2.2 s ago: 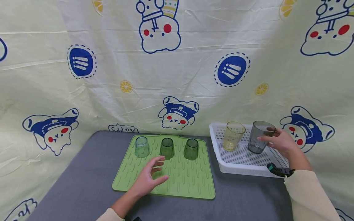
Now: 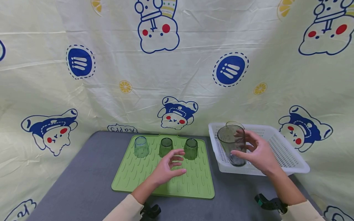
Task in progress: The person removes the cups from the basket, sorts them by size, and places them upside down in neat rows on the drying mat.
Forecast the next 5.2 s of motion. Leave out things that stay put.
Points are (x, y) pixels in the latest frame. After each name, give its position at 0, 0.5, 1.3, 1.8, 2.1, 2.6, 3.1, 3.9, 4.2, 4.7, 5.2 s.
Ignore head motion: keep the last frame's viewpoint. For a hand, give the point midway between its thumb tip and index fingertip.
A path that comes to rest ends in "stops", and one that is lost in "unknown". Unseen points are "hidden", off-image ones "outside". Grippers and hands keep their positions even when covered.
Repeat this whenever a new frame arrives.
tall dark gray glass: (233, 145) (223, 153) (210, 163) (206, 166) (204, 167) (203, 168) (200, 167) (192, 168) (189, 166) (184, 164) (180, 162)
left hand: (191, 159) (193, 158) (197, 159) (200, 161) (200, 162) (198, 163) (191, 162) (183, 164) (181, 162) (172, 162) (158, 165)
right hand: (239, 140) (227, 148) (213, 160) (207, 165) (205, 166) (206, 165) (211, 163) (211, 166) (208, 165) (201, 162) (197, 159)

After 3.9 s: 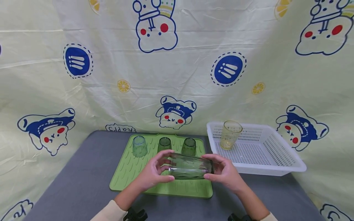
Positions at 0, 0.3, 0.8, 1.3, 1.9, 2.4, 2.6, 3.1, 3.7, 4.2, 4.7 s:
tall dark gray glass: (190, 167) (187, 166) (182, 164) (178, 161) (175, 156) (169, 156) (166, 155) (161, 155) (156, 154) (152, 156) (150, 157)
left hand: (182, 163) (179, 161) (170, 162) (156, 164) (138, 169) (134, 171) stops
right hand: (209, 165) (206, 164) (199, 161) (195, 158) (190, 153) (184, 150) (182, 149) (173, 147) (167, 145) (159, 146) (155, 147)

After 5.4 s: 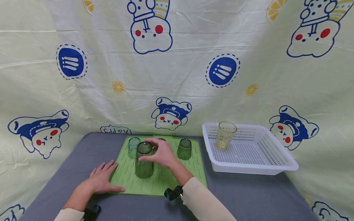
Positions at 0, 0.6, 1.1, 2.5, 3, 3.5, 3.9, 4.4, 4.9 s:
right hand: (149, 149) (147, 150) (147, 149) (148, 150) (148, 151) (149, 153) (155, 157) (169, 159) (180, 162)

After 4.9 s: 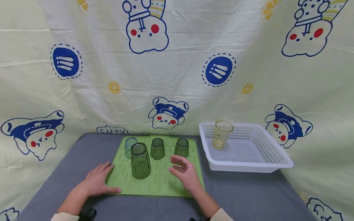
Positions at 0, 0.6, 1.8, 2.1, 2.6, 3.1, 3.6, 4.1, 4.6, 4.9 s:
right hand: (177, 161) (197, 160) (237, 126) (233, 124) (233, 124) (233, 126) (231, 127) stops

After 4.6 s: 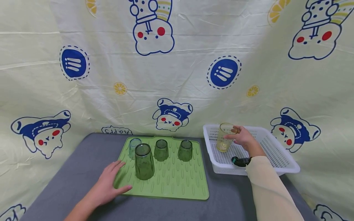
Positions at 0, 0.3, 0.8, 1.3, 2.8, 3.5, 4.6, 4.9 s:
tall yellow glass: (226, 138) (225, 138) (225, 135) (224, 136) (214, 154) (199, 170) (195, 176) (194, 175)
left hand: (136, 173) (140, 178) (148, 185) (158, 181) (177, 168) (183, 167) (191, 171) (189, 171)
right hand: (234, 131) (235, 131) (234, 127) (232, 127) (219, 145) (200, 164) (191, 175) (191, 173)

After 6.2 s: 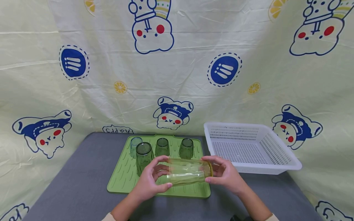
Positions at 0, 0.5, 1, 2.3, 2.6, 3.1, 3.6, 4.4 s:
tall yellow glass: (189, 171) (189, 170) (187, 162) (185, 153) (185, 152) (184, 152) (184, 155) (183, 157)
left hand: (178, 169) (177, 166) (168, 169) (133, 171) (131, 174) stops
right hand: (209, 167) (208, 166) (206, 159) (201, 147) (200, 146) (197, 144) (194, 144) (191, 145)

